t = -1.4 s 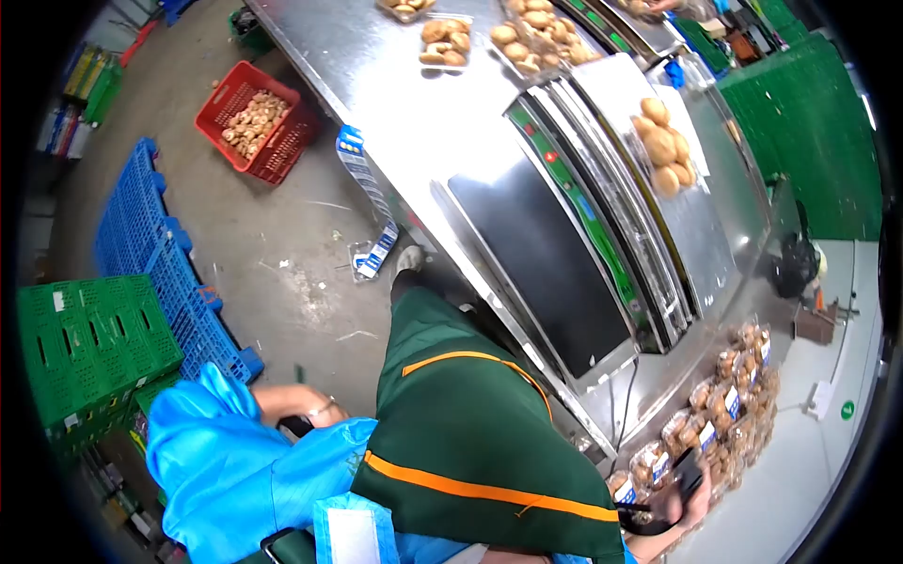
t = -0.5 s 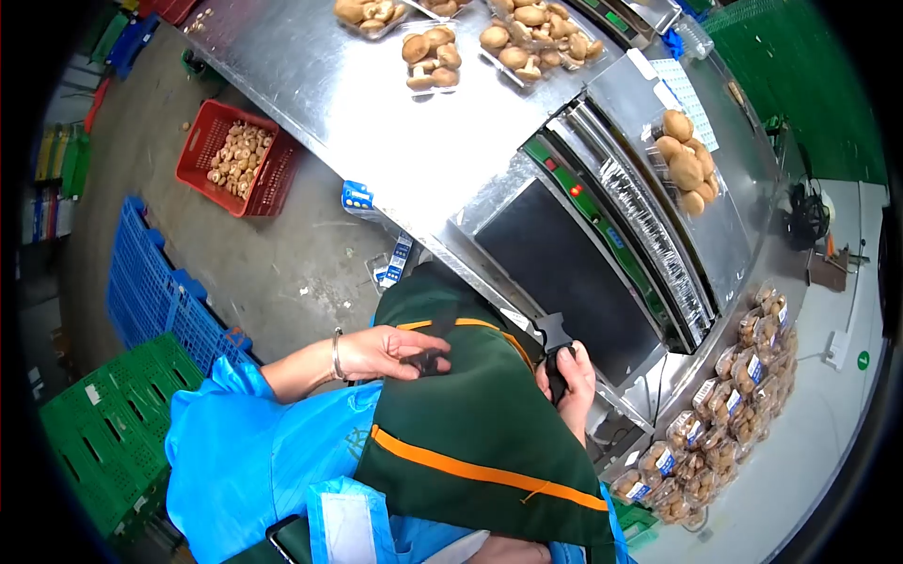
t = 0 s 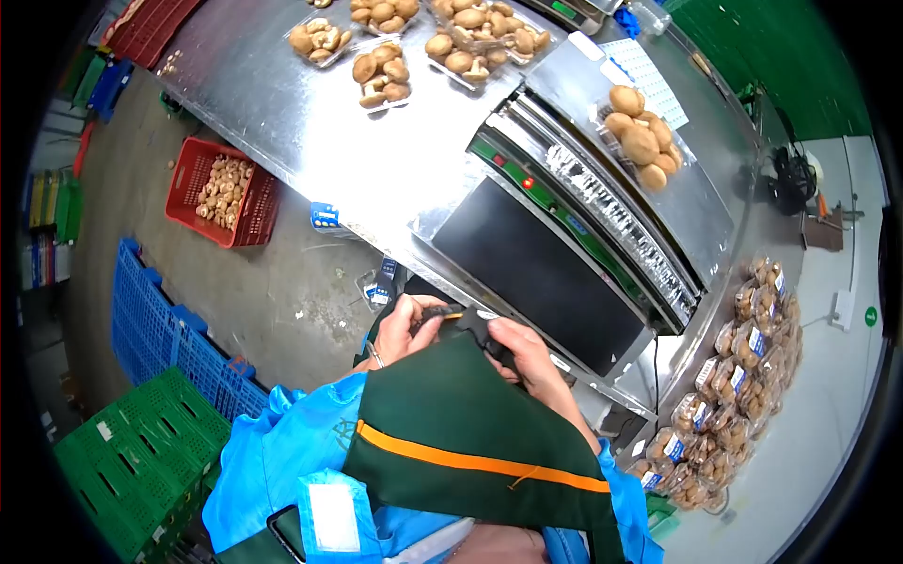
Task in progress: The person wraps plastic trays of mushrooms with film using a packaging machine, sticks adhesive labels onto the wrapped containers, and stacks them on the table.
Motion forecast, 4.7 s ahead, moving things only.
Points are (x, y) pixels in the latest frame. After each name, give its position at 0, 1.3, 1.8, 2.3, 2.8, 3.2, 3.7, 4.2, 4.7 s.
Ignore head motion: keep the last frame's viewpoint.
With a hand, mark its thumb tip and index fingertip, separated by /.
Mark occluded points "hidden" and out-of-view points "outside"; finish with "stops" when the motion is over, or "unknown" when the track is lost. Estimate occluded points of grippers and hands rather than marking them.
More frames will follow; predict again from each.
clear plastic tray of mushrooms: (639, 137) (639, 137) (643, 144) (651, 153) (651, 153) (651, 153) (651, 153) (664, 170) (672, 174)
left hand: (439, 319)/(419, 321) (401, 411)/(387, 405) (613, 105)/(616, 80) (421, 329)/(423, 320) (391, 346)/(404, 328) (376, 373)/(378, 370) (411, 390)/(411, 376) (635, 136)/(648, 116) (586, 170)/(564, 161)
right hand: (496, 324)/(486, 339) (635, 369)/(627, 369) (679, 192)/(687, 178) (529, 422)/(524, 409) (502, 451)/(500, 437) (530, 442)/(527, 432) (598, 431)/(599, 410) (696, 214)/(699, 203) (674, 277)/(675, 290)

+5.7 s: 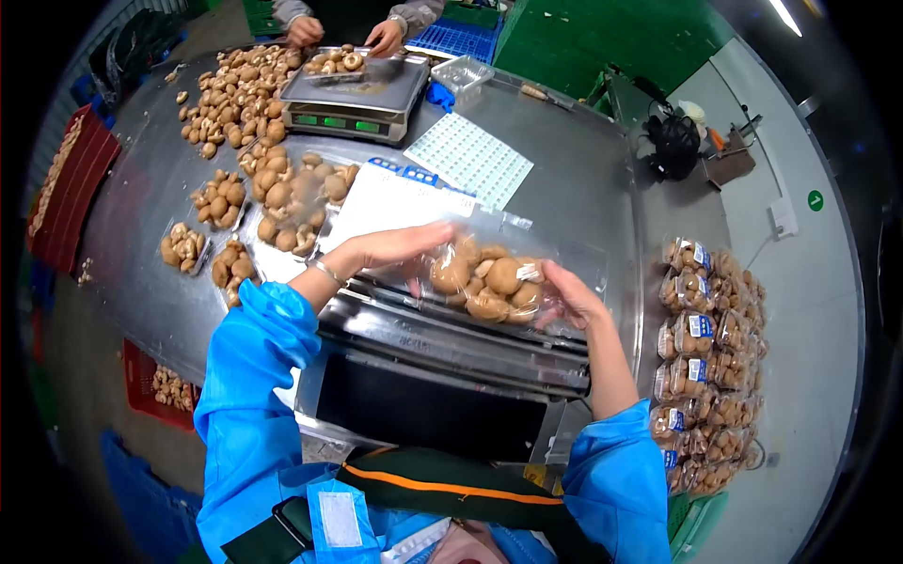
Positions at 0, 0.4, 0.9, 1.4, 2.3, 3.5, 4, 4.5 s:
clear plastic tray of mushrooms: (488, 281) (449, 422) (427, 458) (411, 478) (273, 315) (535, 395) (699, 419) (683, 420)
blue and white adhesive label: (457, 203) (457, 203) (457, 203) (450, 206) (434, 215) (532, 390) (701, 427) (695, 420)
clear plastic wrapping film: (488, 289) (449, 388) (455, 347) stops
left hand: (452, 228)/(464, 231) (369, 412)/(391, 399) (319, 400)/(329, 412) (390, 443)/(413, 451) (225, 336)/(276, 303) (474, 386)/(532, 373) (768, 478)/(753, 485) outside
right hand: (548, 259)/(529, 264) (511, 422)/(500, 402) (543, 466)/(538, 484) (456, 484)/(451, 467) (462, 227)/(458, 220) (602, 447)/(597, 401) (693, 440)/(694, 432) (685, 430)/(687, 427)

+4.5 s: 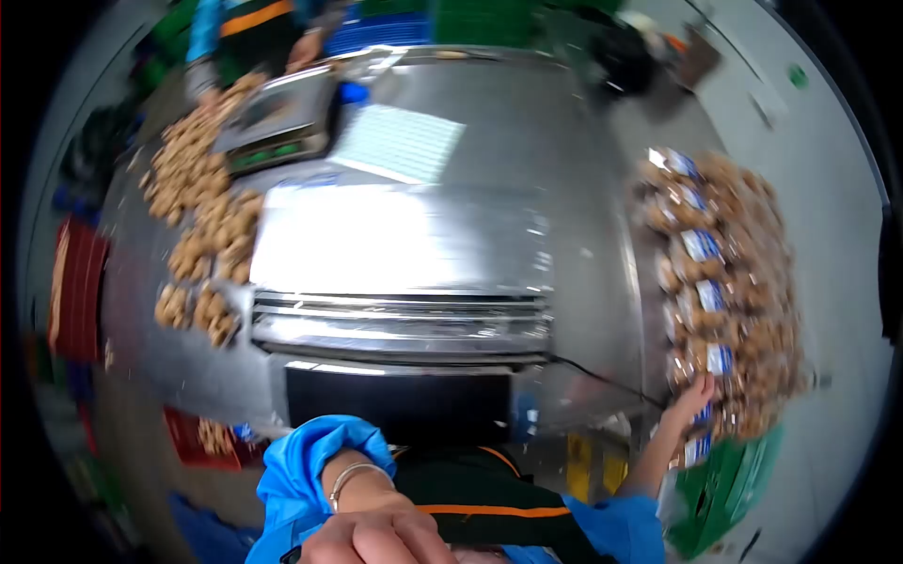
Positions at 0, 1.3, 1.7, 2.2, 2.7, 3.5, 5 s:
clear plastic tray of mushrooms: (701, 362) (680, 381) stops
clear plastic tray of mushrooms: (219, 228) (295, 220) (384, 247) (384, 247) (384, 247) (383, 254) (367, 470)
blue and white adhesive label: (718, 360) hidden (695, 382) stops
clear plastic wrapping film: (362, 333) (362, 333) (362, 333) (383, 322) (371, 327) (395, 265) (397, 319)
left hand: outside (245, 247)/(250, 235) (280, 327)/(268, 301) (280, 328)/(302, 310) (269, 313)/(274, 311) (312, 214)/(341, 231) (321, 468)/(333, 465)
right hand: (705, 375)/(707, 370) (336, 241)/(350, 208) (531, 313)/(539, 296) (499, 331)/(462, 320) (485, 340)/(479, 340) (430, 218)/(424, 232) (422, 484)/(414, 479)

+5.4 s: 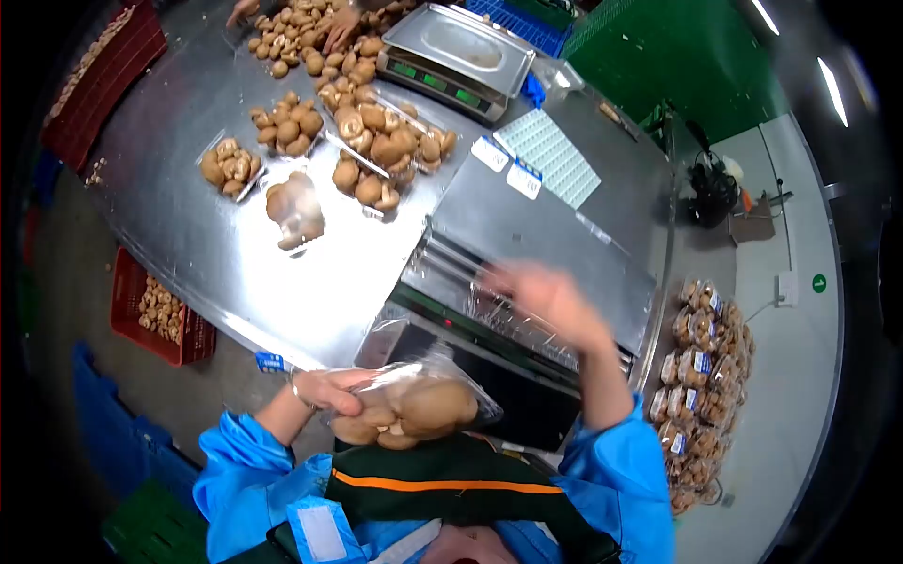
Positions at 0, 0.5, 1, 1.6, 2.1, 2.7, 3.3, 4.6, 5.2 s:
clear plastic tray of mushrooms: (409, 406) (332, 281) (452, 338) (629, 446) (652, 475) hidden hidden (652, 474) (652, 474)
clear plastic tray of mushrooms: (295, 210) (295, 210) (295, 210) (295, 210) (295, 210) (295, 210) (279, 226) (608, 296) (563, 278)
blue and white adhesive label: (525, 178) (524, 179) (478, 357) (646, 466) (667, 475) hidden hidden (667, 474) (667, 474)
clear plastic wrapping film: (522, 324) (522, 324) (522, 324) (522, 324) (522, 324) (522, 324) (522, 324) (528, 353) (550, 292)
left hand: (353, 407)/(411, 392) (262, 285)/(330, 260) (394, 344)/(454, 336) (651, 466)/(657, 436) (631, 383)/(641, 348) (247, 183)/(252, 177) (244, 235)/(236, 229) (479, 328)/(458, 338) (583, 224)/(578, 233)
right hand: (507, 299)/(491, 280) (543, 177)/(545, 173) (491, 357)/(515, 319) (650, 458)/(643, 441) (662, 480)/(666, 480) (640, 351)/(641, 342) (392, 342)/(375, 340) (629, 398)/(629, 417) (618, 254)/(604, 252)

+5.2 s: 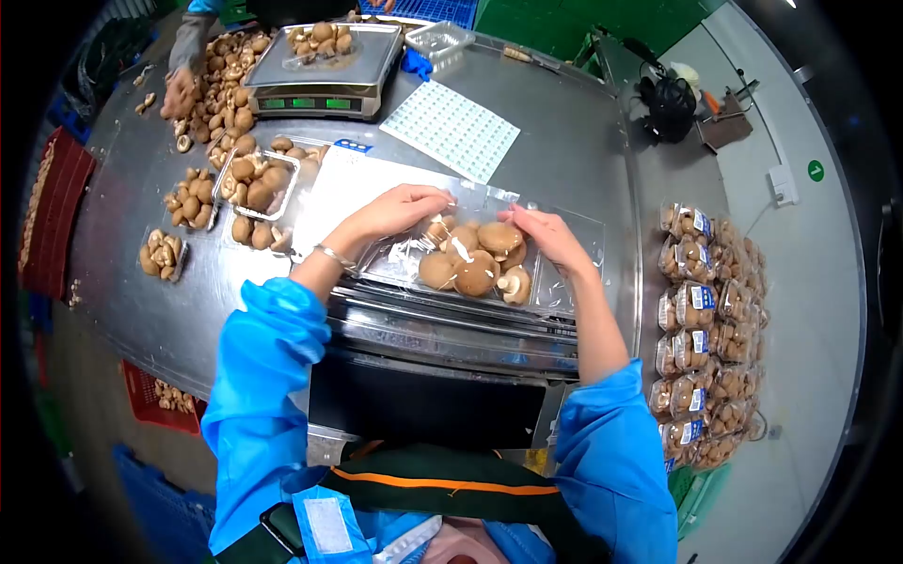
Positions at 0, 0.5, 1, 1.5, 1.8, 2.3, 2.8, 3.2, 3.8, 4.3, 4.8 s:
clear plastic tray of mushrooms: (476, 258) (467, 390) (434, 388) (415, 459) (370, 484) (246, 363) (293, 328) (426, 379) (657, 470) stops
blue and white adhesive label: (351, 148) (351, 148) (351, 148) (351, 148) (351, 148) (349, 147) (263, 477) (438, 413) (664, 480) (673, 457) (672, 469)
clear plastic wrapping film: (476, 275) (467, 366) (446, 312) stops
left hand: (443, 197)/(453, 208) (405, 395)/(428, 359) (351, 375)/(359, 383) (372, 448)/(383, 451) (274, 457)/(337, 459) (174, 382)/(199, 336) (204, 368)/(250, 346) (369, 419)/(421, 409) (640, 487)/(654, 458) (606, 449)/(613, 422) (606, 448)/(612, 431)
right hand: (517, 214)/(506, 215) (551, 398)/(530, 372) (516, 414)/(510, 419) (411, 477)/(403, 451) (400, 499)/(370, 457) (348, 133)/(358, 146) (260, 469)/(247, 439) (402, 495)/(415, 470) (679, 496)/(682, 483) (692, 471)/(685, 470) (671, 485)/(669, 477)

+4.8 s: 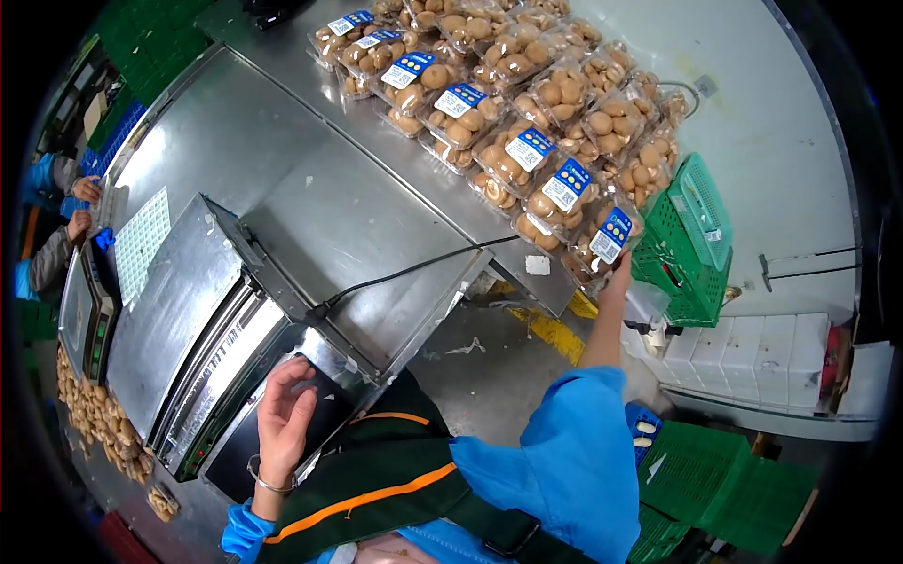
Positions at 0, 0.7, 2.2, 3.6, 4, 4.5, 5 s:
clear plastic tray of mushrooms: (605, 237) hidden hidden hidden (581, 262) stops
clear plastic tray of mushrooms: (162, 502) (162, 502) (141, 530) (93, 449) (151, 355) (200, 482) (250, 454)
blue and white adhesive label: (611, 234) hidden hidden hidden (596, 252) stops
clear plastic wrapping film: (219, 360) (219, 360) (219, 360) (141, 402) (182, 349) (194, 452) (204, 388)
left hand: (312, 397)/(306, 370) (162, 518)/(157, 508) (159, 552)/(160, 552) unknown
right hand: (628, 251)/(617, 245) (494, 249)/(487, 254) (169, 525)/(163, 513) (88, 332)/(88, 343) (126, 317)/(138, 314) (173, 455)/(195, 447) (291, 415)/(297, 428)

